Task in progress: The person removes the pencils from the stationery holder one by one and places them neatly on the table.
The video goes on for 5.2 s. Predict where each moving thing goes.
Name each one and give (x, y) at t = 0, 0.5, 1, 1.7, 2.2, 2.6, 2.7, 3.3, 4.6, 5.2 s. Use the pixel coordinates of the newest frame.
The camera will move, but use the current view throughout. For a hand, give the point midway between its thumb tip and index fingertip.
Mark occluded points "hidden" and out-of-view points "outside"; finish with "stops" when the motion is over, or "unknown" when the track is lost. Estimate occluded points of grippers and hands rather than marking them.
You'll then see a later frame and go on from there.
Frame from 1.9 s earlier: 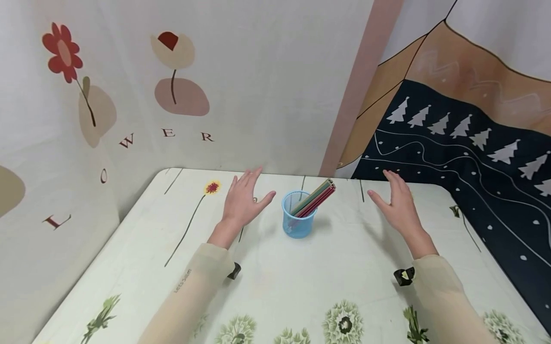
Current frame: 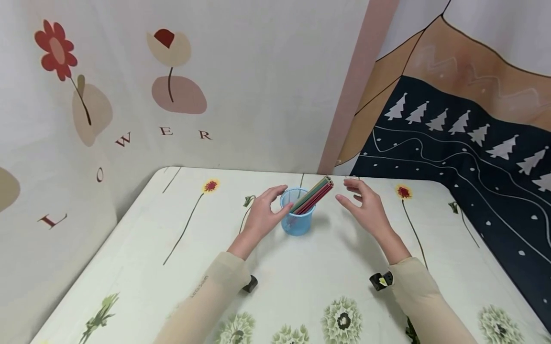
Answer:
red striped pencil: hidden hidden hidden hidden hidden (314, 200) (315, 200) (329, 192) (348, 201) (346, 207)
right hand: (334, 188) (324, 191) (322, 190) (322, 188) (320, 189) (325, 186) (327, 185) (346, 171) (353, 171) (345, 176)

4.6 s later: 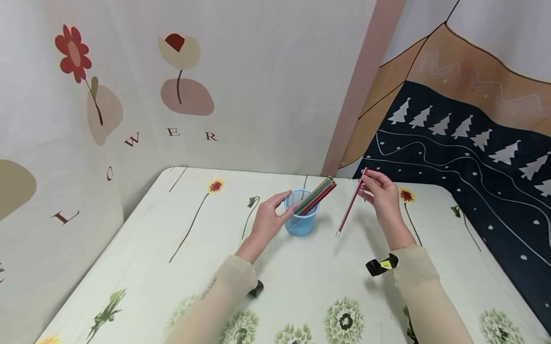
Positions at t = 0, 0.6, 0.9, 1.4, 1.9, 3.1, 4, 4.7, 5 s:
red striped pencil: (351, 203) (349, 208) (347, 212) (344, 218) (342, 222) stops
right hand: (356, 173) (348, 178) (343, 183) (337, 191) (333, 198) (332, 200) (337, 194) (322, 194) (317, 194)

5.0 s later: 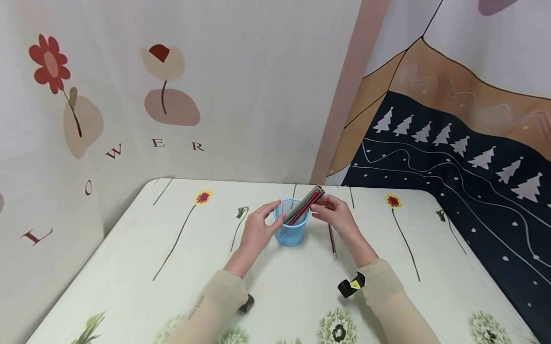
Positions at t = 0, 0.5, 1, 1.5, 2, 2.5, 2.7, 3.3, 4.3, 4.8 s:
black striped pencil: hidden hidden (311, 202) (321, 196) (336, 186) (349, 179) (355, 178) (359, 180) (358, 195) (357, 203)
right hand: (306, 202) (307, 200) (316, 194) (325, 185) (343, 173) (355, 167) (360, 165) (366, 166) (362, 174) (357, 179)

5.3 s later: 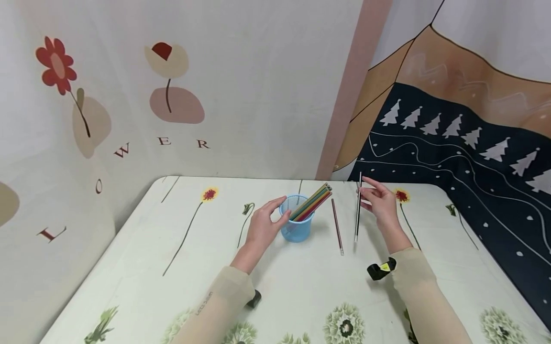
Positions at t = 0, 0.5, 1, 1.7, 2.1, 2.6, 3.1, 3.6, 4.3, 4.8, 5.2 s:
black striped pencil: (358, 210) (356, 219) (350, 222) (348, 224) (346, 225) (345, 225) (345, 225) (346, 226) (345, 227) stops
right hand: (356, 182) (350, 193) (345, 199) (342, 203) (339, 204) (337, 206) (337, 206) (337, 207) (337, 209) (337, 209) (342, 202)

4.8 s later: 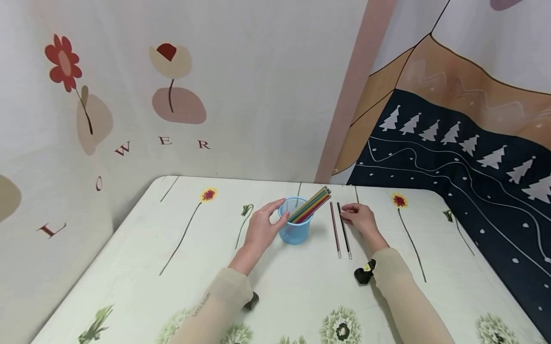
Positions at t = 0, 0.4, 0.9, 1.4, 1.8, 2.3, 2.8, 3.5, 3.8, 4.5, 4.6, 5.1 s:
red striped pencil: hidden hidden hidden hidden hidden (313, 207) (322, 198) (334, 189) (340, 186) (360, 193) (362, 195) (365, 210)
right hand: (336, 211) (341, 205) (331, 200) (312, 204) (311, 201) (317, 198) (329, 184) (344, 171) (350, 166) (366, 172) (366, 174) (366, 185)

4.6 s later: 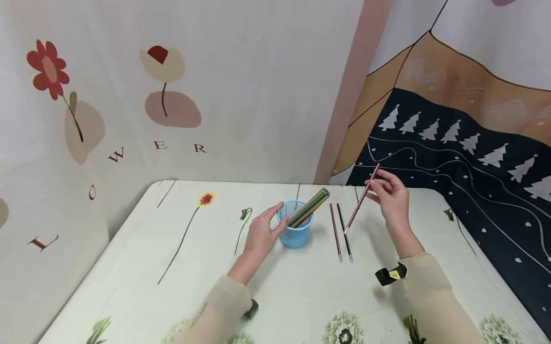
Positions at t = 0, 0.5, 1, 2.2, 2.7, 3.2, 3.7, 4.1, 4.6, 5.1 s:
red striped pencil: (362, 198) (365, 212) (362, 222) (355, 230) stops
right hand: (366, 176) (366, 187) (359, 197) (346, 210) (345, 211) (344, 212) (342, 213) (347, 211) (348, 207) (346, 205)

